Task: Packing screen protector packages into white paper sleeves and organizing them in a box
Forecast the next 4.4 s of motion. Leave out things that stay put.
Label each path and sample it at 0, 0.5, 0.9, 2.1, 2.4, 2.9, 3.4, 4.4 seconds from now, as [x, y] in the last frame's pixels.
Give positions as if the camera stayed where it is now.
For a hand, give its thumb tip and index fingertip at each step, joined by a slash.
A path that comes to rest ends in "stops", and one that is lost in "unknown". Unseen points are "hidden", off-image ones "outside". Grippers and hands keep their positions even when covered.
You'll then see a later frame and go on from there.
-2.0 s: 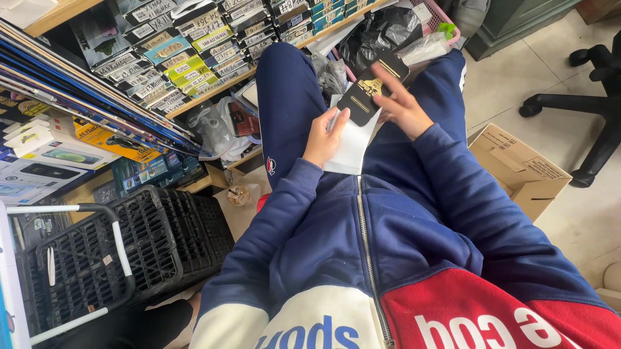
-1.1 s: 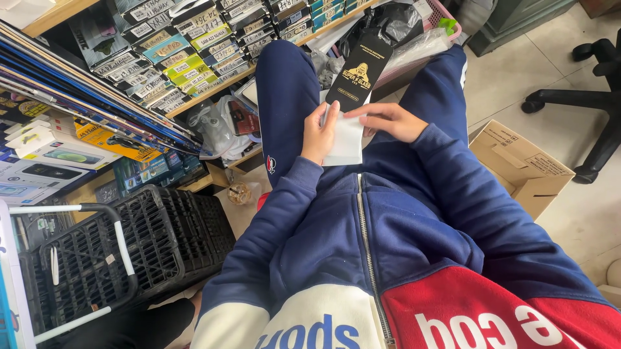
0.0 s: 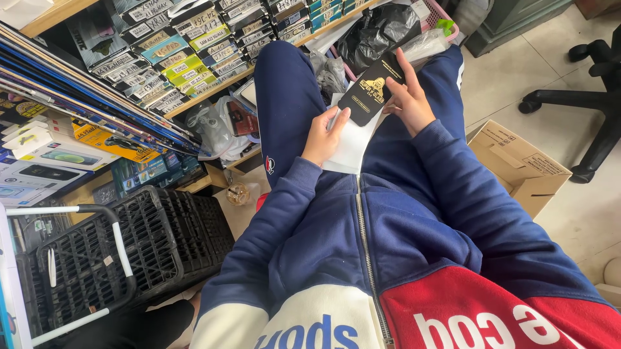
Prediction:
black screen protector with gold logo: [373, 89] [374, 85] [375, 89] [357, 75] [367, 82] [366, 79] [368, 85] [374, 75]
left hand: [348, 110]/[340, 128] [346, 110]/[349, 123] [349, 112]/[350, 125] [335, 104]/[334, 121] [341, 107]/[339, 123] [343, 108]/[345, 119] [347, 103]/[354, 115] [345, 108]/[351, 114]
right hand: [390, 80]/[399, 51] [361, 110]/[348, 94] [375, 91]/[385, 55] [359, 120]/[341, 114] [387, 80]/[384, 58] [383, 85]/[403, 53] [376, 88]/[378, 95] [380, 91]/[386, 94]

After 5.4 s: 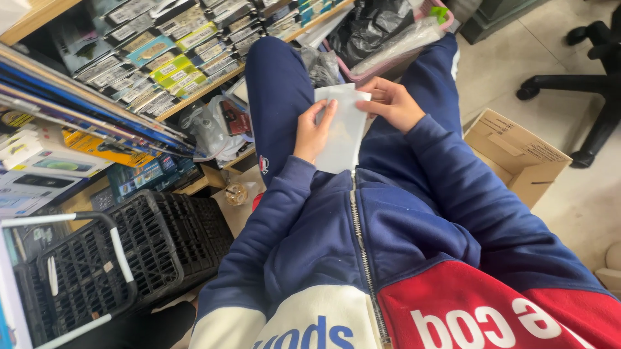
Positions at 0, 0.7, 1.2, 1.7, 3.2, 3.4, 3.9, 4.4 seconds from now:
white paper sleeve: [345, 132] [516, 153] [465, 201] hidden hidden hidden hidden hidden
white paper sleeve: [328, 92] [335, 128] [335, 130] [338, 130] [348, 132] [356, 131] [355, 129] [345, 122]
black screen protector with gold logo: hidden hidden hidden hidden hidden [376, 86] [385, 74] [398, 62]
left hand: [335, 103]/[336, 102] [327, 103]/[340, 102] [327, 105]/[341, 103] [329, 115]/[333, 97] [352, 117]/[351, 111] [356, 123]/[356, 123] [353, 118]/[351, 122] [339, 112]/[343, 109]
right hand: [357, 105]/[357, 94] [541, 156]/[546, 150] [471, 201]/[471, 194] [494, 86]/[491, 77] [354, 97]/[355, 99] [380, 67]/[380, 71] [383, 57]/[375, 69] [432, 53]/[414, 60]

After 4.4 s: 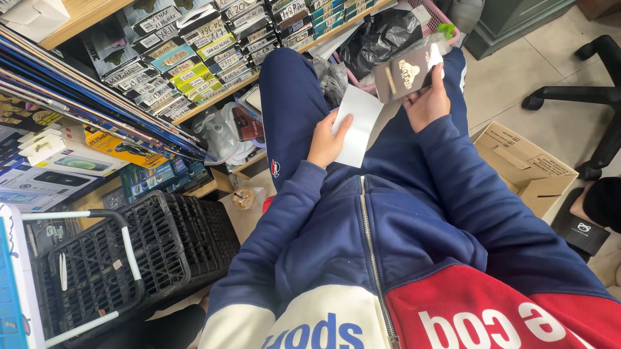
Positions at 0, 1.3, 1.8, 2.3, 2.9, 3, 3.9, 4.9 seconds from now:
white paper sleeve: [355, 126] [348, 136] [351, 141] [352, 142] [350, 141] stops
black screen protector with gold logo: [408, 71] [367, 92] [369, 95] [372, 99] [371, 98] [370, 98] [368, 92] [363, 95]
right hand: [440, 62]/[423, 69] [358, 109]/[347, 95] [374, 93]/[376, 68] [382, 87]/[390, 63] [378, 91]/[387, 64] [376, 95]/[388, 65] [352, 120]/[343, 104] [370, 100]/[374, 74]

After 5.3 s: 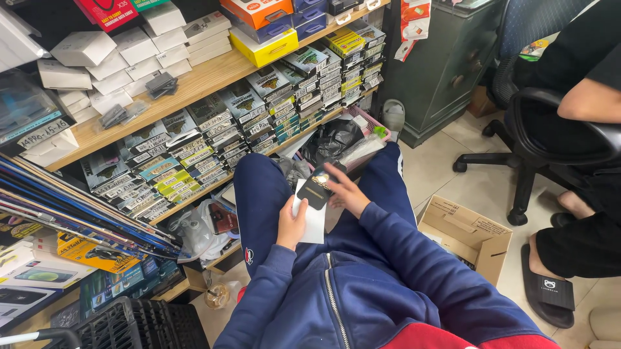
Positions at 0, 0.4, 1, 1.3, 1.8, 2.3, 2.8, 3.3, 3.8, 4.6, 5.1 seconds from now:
black screen protector with gold logo: [321, 182] [318, 178] [315, 177] [317, 181] [317, 180] [314, 177] [310, 178] [317, 179] [307, 173] [319, 178] [323, 180]
left hand: [307, 199]/[310, 203] [303, 200]/[306, 202] [301, 198]/[303, 200] [304, 198]/[306, 200] [303, 198]/[305, 200] [301, 196]/[303, 197] [298, 199]/[299, 198] [302, 197]/[301, 193] [296, 195]/[296, 193] [303, 199]/[306, 202] [308, 200]/[310, 202]
right hand: [327, 182]/[326, 166] [316, 211]/[305, 197] [315, 208]/[305, 195] [328, 183]/[328, 164] [320, 188]/[315, 173] [316, 203]/[306, 197] [317, 204]/[306, 191] [336, 176]/[339, 159] [318, 208]/[307, 203] [318, 196]/[310, 185] [312, 207]/[302, 194]

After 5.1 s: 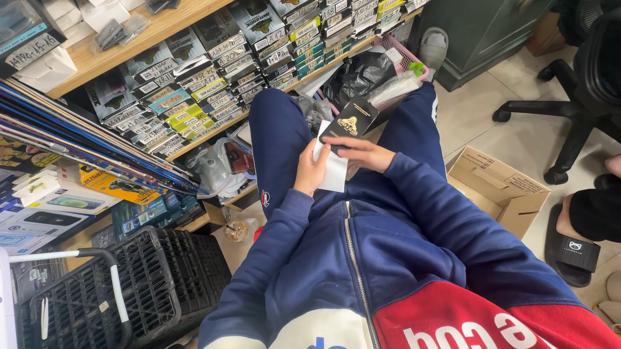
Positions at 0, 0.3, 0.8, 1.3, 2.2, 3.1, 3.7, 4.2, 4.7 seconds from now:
black screen protector with gold logo: [348, 124] [350, 128] [351, 126] [345, 122] [336, 117] [343, 124] [354, 121] [375, 98] [363, 108]
left hand: [330, 145]/[332, 147] [333, 145]/[336, 150] [331, 145]/[333, 151] [326, 144]/[328, 147] [320, 137]/[321, 136] [325, 141]/[328, 144] [336, 145]/[337, 146] [338, 149]/[337, 153] [334, 143]/[337, 151]
right hand: [334, 154]/[324, 138] [357, 120]/[361, 100] [341, 142]/[335, 125] [338, 156]/[327, 141] [343, 145]/[332, 145] [351, 125]/[347, 110] [360, 116]/[358, 119] [384, 103]/[381, 104] [368, 108]/[366, 106]

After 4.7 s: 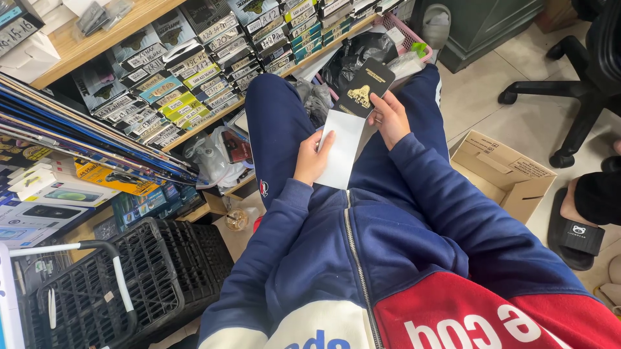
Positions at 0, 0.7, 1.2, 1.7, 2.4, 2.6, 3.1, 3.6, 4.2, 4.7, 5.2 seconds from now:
white paper sleeve: [339, 149] [338, 151] [334, 149] [483, 109] [456, 217] [447, 220] [449, 219] hidden hidden hidden hidden
black screen protector with gold logo: [364, 93] [348, 104] hidden hidden hidden hidden hidden hidden hidden hidden hidden
stack of white paper sleeves: hidden hidden hidden hidden hidden hidden hidden [442, 216] [520, 154] [370, 152] [330, 150]
left hand: [334, 131]/[337, 139] [337, 132]/[339, 139] [329, 132]/[332, 138] [328, 128]/[339, 131] [332, 133]/[342, 134] [333, 133]/[342, 134] [333, 134]/[342, 134] [334, 136]/[343, 136] [344, 132]/[351, 135] [348, 140]/[384, 115] [310, 119]/[317, 101]
right hand: [370, 93]/[367, 90] [360, 109]/[359, 95] [344, 125]/[347, 121] [514, 115]/[518, 107] [471, 206]/[468, 201] [457, 217]/[457, 211] [448, 223]/[467, 230] [436, 219]/[453, 222] [520, 156]/[533, 151] [380, 150]/[365, 155] [432, 128]/[419, 135]

